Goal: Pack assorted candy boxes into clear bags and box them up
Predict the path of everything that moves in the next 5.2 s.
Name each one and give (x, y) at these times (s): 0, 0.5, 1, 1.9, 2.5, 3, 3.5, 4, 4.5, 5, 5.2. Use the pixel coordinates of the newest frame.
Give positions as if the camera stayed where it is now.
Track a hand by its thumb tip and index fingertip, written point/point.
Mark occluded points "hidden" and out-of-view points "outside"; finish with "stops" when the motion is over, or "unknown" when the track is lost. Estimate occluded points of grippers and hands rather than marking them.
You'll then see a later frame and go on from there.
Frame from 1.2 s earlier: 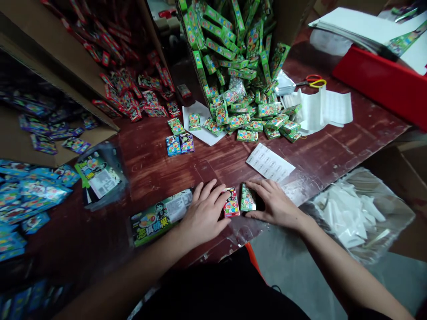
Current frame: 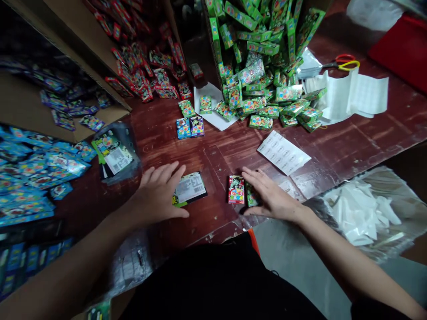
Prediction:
red candy box: (236, 189) (227, 205) (227, 194) hidden hidden hidden hidden hidden hidden hidden hidden
green candy box: (252, 194) (239, 204) (238, 197) hidden hidden hidden hidden hidden hidden hidden hidden
clear bag with green printed card: (179, 192) (190, 209) (195, 199) (214, 188) (215, 200) (211, 199) (217, 206) (236, 198) (264, 189) (257, 190) (244, 198)
left hand: (193, 210)/(192, 170) (193, 223)/(202, 190) (199, 216)/(203, 186) (225, 203)/(210, 170) (215, 176)/(215, 174) (212, 176)/(213, 172) (225, 180)/(225, 182) (228, 183)/(229, 182) (266, 177)/(267, 175) (264, 174)/(268, 172) (244, 176)/(244, 175)
right hand: (248, 215)/(245, 176) (236, 221)/(222, 191) (233, 210)/(227, 183) (240, 192)/(239, 170) (238, 191)/(239, 177) (238, 186)/(237, 173) (240, 183)/(240, 186) (250, 187)/(247, 182) (279, 127)/(276, 130) (293, 133)/(289, 136) (291, 142)/(286, 132)

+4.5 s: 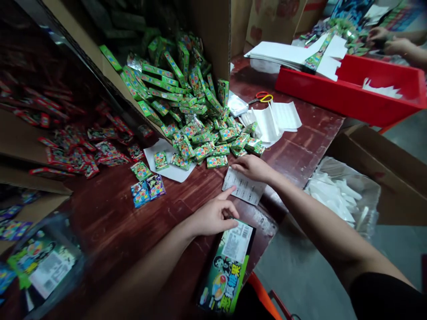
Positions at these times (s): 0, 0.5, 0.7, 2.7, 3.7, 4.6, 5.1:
clear bag with green printed card: (227, 265) (227, 260) (213, 281) (191, 288) outside outside outside
white sticker sheet: (244, 185) (243, 189) (233, 198) (235, 192) stops
left hand: (236, 225)/(237, 222) (236, 219)/(238, 215) (216, 233)/(216, 230) (195, 283)/(221, 272) (188, 318)/(183, 289) (187, 296)/(187, 293) (192, 306)/(192, 294)
right hand: (233, 166)/(232, 168) (242, 176)/(241, 176) (239, 193)/(235, 180) unknown

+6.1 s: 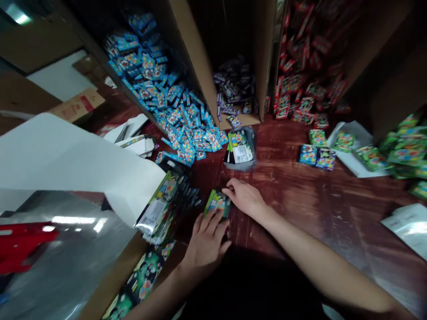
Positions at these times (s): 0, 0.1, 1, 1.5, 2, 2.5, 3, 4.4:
clear bag with green printed card: (240, 147) (240, 147) (288, 222) (301, 212) (306, 196) (281, 199) (273, 194) (280, 198)
blue candy box: (308, 155) (308, 155) (308, 155) (308, 155) (305, 149) (316, 178) (313, 216) (311, 211)
purple candy box: (326, 159) (326, 159) (326, 159) (326, 159) hidden hidden hidden (333, 219)
left hand: (230, 240)/(231, 222) (228, 231)/(230, 218) (311, 216)/(313, 215) (321, 194)/(316, 192) (292, 208)/(330, 201) (296, 223)/(307, 193) (291, 215)/(307, 190) (292, 219)/(306, 190)
right hand: (228, 186)/(229, 181) (231, 175)/(230, 163) (313, 204)/(321, 201) (322, 199)/(326, 188) (310, 155)/(311, 138) (322, 189)/(320, 171) (321, 230)/(318, 206) (336, 238)/(338, 197)

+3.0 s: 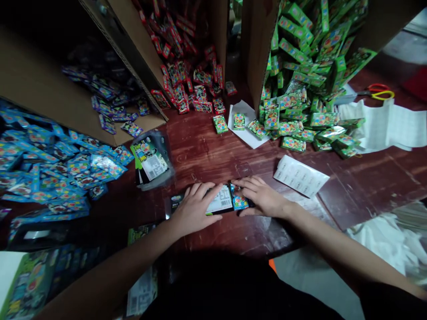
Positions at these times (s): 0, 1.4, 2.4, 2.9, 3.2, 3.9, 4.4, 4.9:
clear bag with green printed card: (202, 202) (209, 201) (209, 195) (197, 197) (197, 197) (197, 197) (197, 197) (197, 187)
purple candy box: hidden (250, 198) (239, 194) hidden hidden hidden hidden hidden
red candy box: hidden hidden hidden (187, 100) (187, 100) (193, 122) (211, 142) (272, 188)
green candy box: (220, 124) (220, 124) (220, 124) (220, 124) (220, 124) (218, 127) (259, 171) (282, 210)
left hand: (220, 215)/(223, 186) (223, 218)/(223, 185) (225, 209)/(225, 178) (167, 159)/(163, 140) (127, 135)/(119, 126) (207, 142)/(197, 114) (215, 158)/(214, 138) (265, 185)/(244, 173)
right hand: (242, 217)/(236, 195) (252, 218)/(244, 182) (244, 208)/(233, 180) (225, 162)/(220, 143) (190, 116)/(189, 91) (217, 138)/(210, 119) (262, 173)/(249, 154) (287, 235)/(295, 203)

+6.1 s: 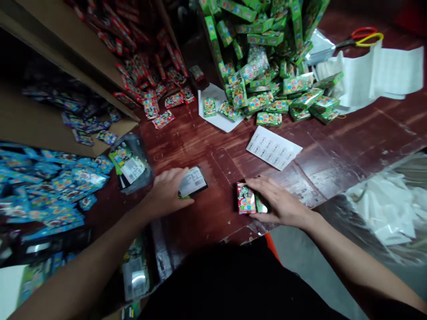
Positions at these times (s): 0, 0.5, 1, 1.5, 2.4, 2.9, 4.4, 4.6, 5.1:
white sticker sheet: (274, 148) (274, 148) (274, 148) (274, 148) (274, 148) (274, 148) (267, 153) (263, 152) (262, 150)
clear bag with green printed card: (181, 186) (209, 201) (215, 200) (221, 194) (229, 211) (234, 212) (236, 206) stops
green candy box: (261, 203) (258, 201) (259, 200) (249, 189) hidden hidden hidden hidden hidden
left hand: (193, 201)/(189, 169) (218, 218)/(222, 184) (223, 216)/(228, 184) (230, 212)/(230, 178) (222, 180)/(225, 178) (232, 183)/(232, 184) (261, 140)/(256, 133) (255, 134)/(250, 139) (252, 130)/(247, 139)
right hand: (254, 216)/(247, 183) (252, 214)/(242, 185) (261, 227)/(250, 181) (254, 213)/(246, 181) (250, 191)/(252, 178) (249, 190)/(246, 187) (282, 143)/(284, 142) (279, 143)/(280, 147) (289, 140)/(283, 143)

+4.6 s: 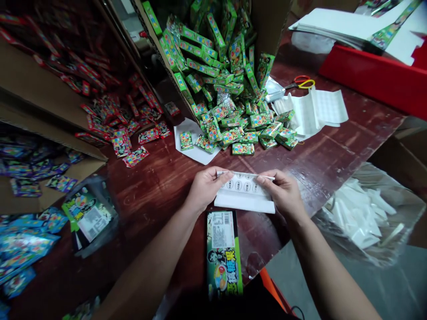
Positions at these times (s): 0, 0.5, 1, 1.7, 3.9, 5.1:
white sticker sheet: (244, 190) (242, 188) (237, 185) (233, 173) (230, 179) (230, 179)
clear bag with green printed card: (223, 253) (223, 253) (223, 253) (223, 253) (222, 264) (229, 277)
left hand: (234, 174)/(230, 176) (231, 171)/(228, 176) (230, 170)/(225, 172) (216, 182)/(206, 169) (210, 262)/(205, 227) (221, 245)/(220, 244)
right hand: (258, 180)/(259, 181) (266, 177)/(261, 177) (267, 169)/(260, 170) (266, 182)/(268, 155) (229, 250)/(232, 205) (237, 246)/(249, 198)

